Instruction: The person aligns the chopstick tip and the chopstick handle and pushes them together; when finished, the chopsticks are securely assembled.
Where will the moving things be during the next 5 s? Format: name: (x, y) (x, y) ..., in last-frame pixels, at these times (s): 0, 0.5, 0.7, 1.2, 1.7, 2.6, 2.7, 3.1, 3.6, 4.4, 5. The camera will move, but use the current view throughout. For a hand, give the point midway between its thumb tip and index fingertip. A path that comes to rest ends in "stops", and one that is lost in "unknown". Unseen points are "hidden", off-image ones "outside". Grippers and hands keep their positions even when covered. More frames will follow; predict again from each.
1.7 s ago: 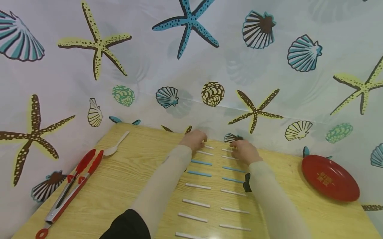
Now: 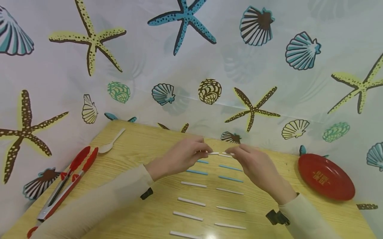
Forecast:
white chopstick handle: (208, 153) (205, 156) (208, 157) (209, 160) (208, 161) (195, 167) (192, 165) (164, 166) (134, 166) (116, 167) (115, 166)
white chopstick tip: (229, 156) (224, 156) (221, 158) (220, 161) (216, 162) (207, 160) (205, 156) (180, 141) (144, 146) (126, 148) (127, 147)
left hand: (198, 151) (196, 154) (195, 155) (195, 155) (193, 156) (184, 166) (182, 165) (162, 156) (135, 155) (117, 157) (125, 150)
right hand: (216, 151) (212, 154) (212, 156) (211, 160) (207, 160) (199, 156) (199, 152) (210, 150) (212, 152) stops

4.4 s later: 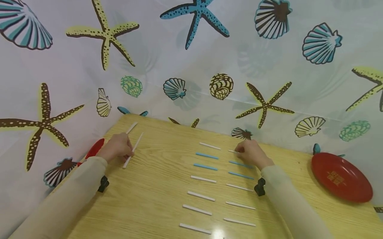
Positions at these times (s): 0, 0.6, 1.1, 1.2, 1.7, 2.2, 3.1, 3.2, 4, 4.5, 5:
white chopstick tip: (236, 152) (236, 152) (236, 152) (236, 152) (236, 152) (236, 152) (235, 153) (235, 152) (239, 144) (237, 151) (233, 155)
left hand: (129, 150) (136, 143) (178, 139) (185, 138) (199, 142) (198, 144) (198, 143) (198, 142) (198, 141) (196, 145) (197, 150)
right hand: (221, 150) (222, 150) (222, 150) (222, 150) (222, 150) (223, 150) (222, 150) (223, 149) (226, 142) (222, 149) (219, 154)

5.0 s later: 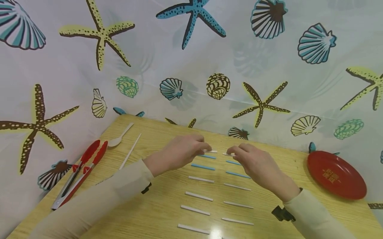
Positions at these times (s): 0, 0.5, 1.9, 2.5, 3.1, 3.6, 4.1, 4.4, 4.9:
white chopstick handle: (207, 151) (208, 154) (217, 155) (212, 158) (189, 163) (155, 163) (134, 167) (134, 165) (133, 163)
white chopstick tip: (232, 155) (227, 155) (226, 156) (222, 156) (204, 139) (167, 140) (146, 146) (145, 146) (144, 143)
left hand: (195, 150) (197, 152) (197, 150) (195, 157) (184, 154) (152, 154) (133, 157) (133, 155) (133, 153)
right hand: (217, 153) (214, 155) (216, 155) (216, 152) (222, 141) (220, 155) stops

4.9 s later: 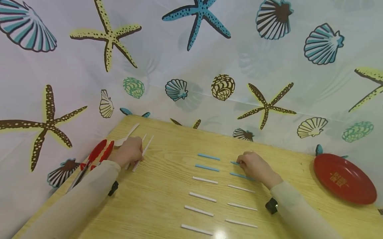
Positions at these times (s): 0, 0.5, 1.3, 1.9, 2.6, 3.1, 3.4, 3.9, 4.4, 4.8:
blue chopstick handle: (209, 157) (209, 157) (209, 157) (211, 160) (216, 150) (218, 153) (220, 154) (219, 157) (223, 156) (223, 155)
blue chopstick tip: (236, 163) (236, 163) (236, 163) (237, 164) (244, 156) (244, 157) (240, 157) (235, 158) (234, 158) (232, 156)
left hand: (138, 153) (155, 144) (200, 154) (197, 155) (201, 148) (204, 151) (206, 152) (206, 154) (206, 151) (205, 150)
right hand: (224, 159) (224, 159) (224, 159) (225, 159) (231, 155) (228, 156) (225, 155) (223, 157) (223, 157) (220, 156)

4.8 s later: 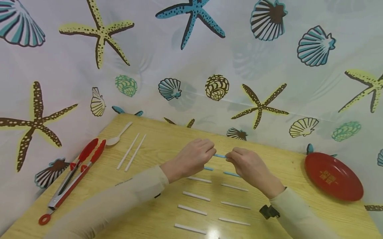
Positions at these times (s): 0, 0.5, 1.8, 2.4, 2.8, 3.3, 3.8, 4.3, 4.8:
blue chopstick handle: (216, 155) (216, 155) (148, 165) (140, 165) stops
blue chopstick tip: (224, 157) (221, 155) (157, 143) (150, 144) stops
blue chopstick handle: (208, 169) (208, 169) (208, 169) (208, 169) (208, 169) (208, 169) (208, 169) (204, 165) (199, 151)
blue chopstick tip: (232, 174) (232, 174) (232, 174) (232, 174) (232, 174) (232, 174) (232, 174) (229, 169) (231, 158)
left hand: (199, 149) (198, 149) (147, 152) (140, 152) (139, 152) (173, 147) (192, 161) (192, 159) (190, 148)
right hand: (214, 155) (211, 153) (215, 168) (217, 170) (217, 169) (217, 169) (217, 169) (216, 163) (218, 155)

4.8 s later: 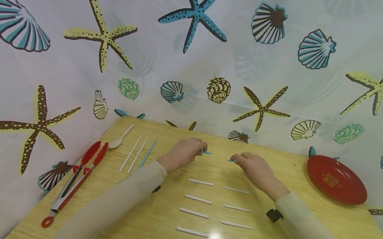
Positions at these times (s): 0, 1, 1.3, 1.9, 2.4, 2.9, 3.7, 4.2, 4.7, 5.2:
blue chopstick handle: (203, 152) (211, 158) (214, 159) (213, 164) (214, 165) (215, 162) (197, 159) (174, 166) (156, 170) (148, 170)
blue chopstick tip: (234, 160) (225, 160) (226, 161) (224, 165) (224, 166) (224, 163) (219, 152) (185, 143) (167, 149) (159, 150)
left hand: (192, 150) (195, 154) (196, 154) (195, 157) (196, 158) (196, 157) (187, 157) (169, 156) (152, 162) (146, 160)
right hand: (220, 157) (215, 158) (216, 160) (217, 164) (219, 164) (219, 162) (217, 153) (217, 173) (217, 180) (217, 180)

